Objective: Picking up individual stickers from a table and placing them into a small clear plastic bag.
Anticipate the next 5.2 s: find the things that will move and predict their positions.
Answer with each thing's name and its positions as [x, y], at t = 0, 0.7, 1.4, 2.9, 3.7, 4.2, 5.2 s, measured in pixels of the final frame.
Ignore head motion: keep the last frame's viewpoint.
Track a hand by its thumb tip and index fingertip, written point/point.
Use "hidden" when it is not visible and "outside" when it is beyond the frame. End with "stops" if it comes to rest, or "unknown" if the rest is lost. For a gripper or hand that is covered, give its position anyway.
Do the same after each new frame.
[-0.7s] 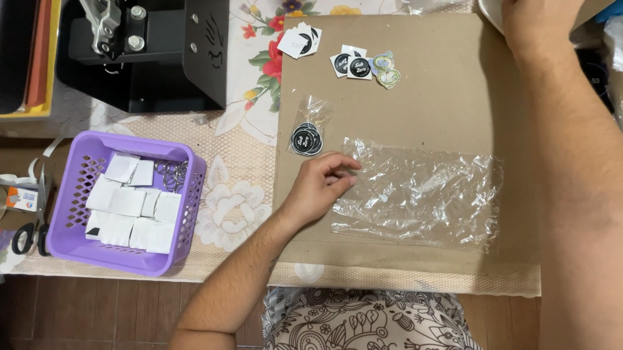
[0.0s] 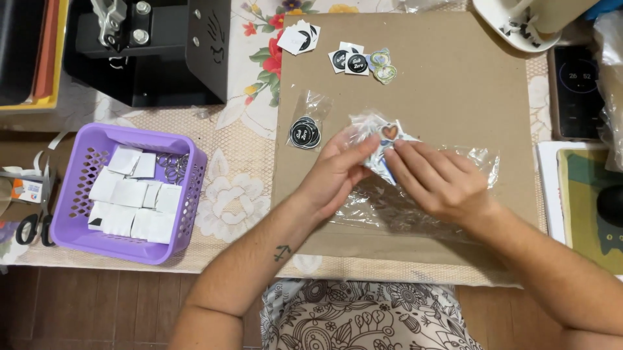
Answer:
large clear plastic bag: [423, 196] [423, 196] [416, 195] [431, 167] [406, 197] [413, 192] [471, 96]
bunch of colorful stickers with a blue-striped one: [386, 146] [356, 154] [400, 162] [431, 40] [379, 202] [378, 205] [463, 110]
left hand: [370, 137]/[378, 126] [363, 160]/[352, 109] [351, 206]/[330, 188] [403, 121]/[419, 118] [571, 152]/[546, 160] [537, 125]/[507, 129] [393, 77]/[378, 15]
right hand: [402, 158]/[391, 153] [350, 155]/[346, 124] [392, 145]/[395, 144] [441, 2]/[457, 3] [513, 120]/[501, 113] [594, 79]/[544, 64] [517, 44]/[522, 53]

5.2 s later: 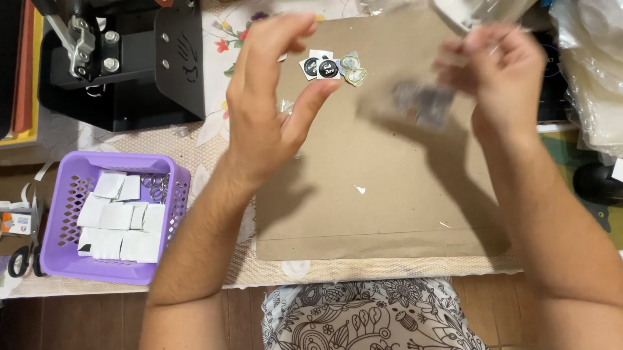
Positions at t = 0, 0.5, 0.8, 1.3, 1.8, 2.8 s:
small clear bag of round black stickers: [279, 114] [279, 114] [279, 114] [282, 130] [276, 128] [279, 135]
left hand: [335, 81]/[311, 26] [292, 126]/[274, 103] [267, 114]/[259, 104] [298, 154]/[273, 124] [288, 152]/[270, 108] [300, 154]/[270, 100]

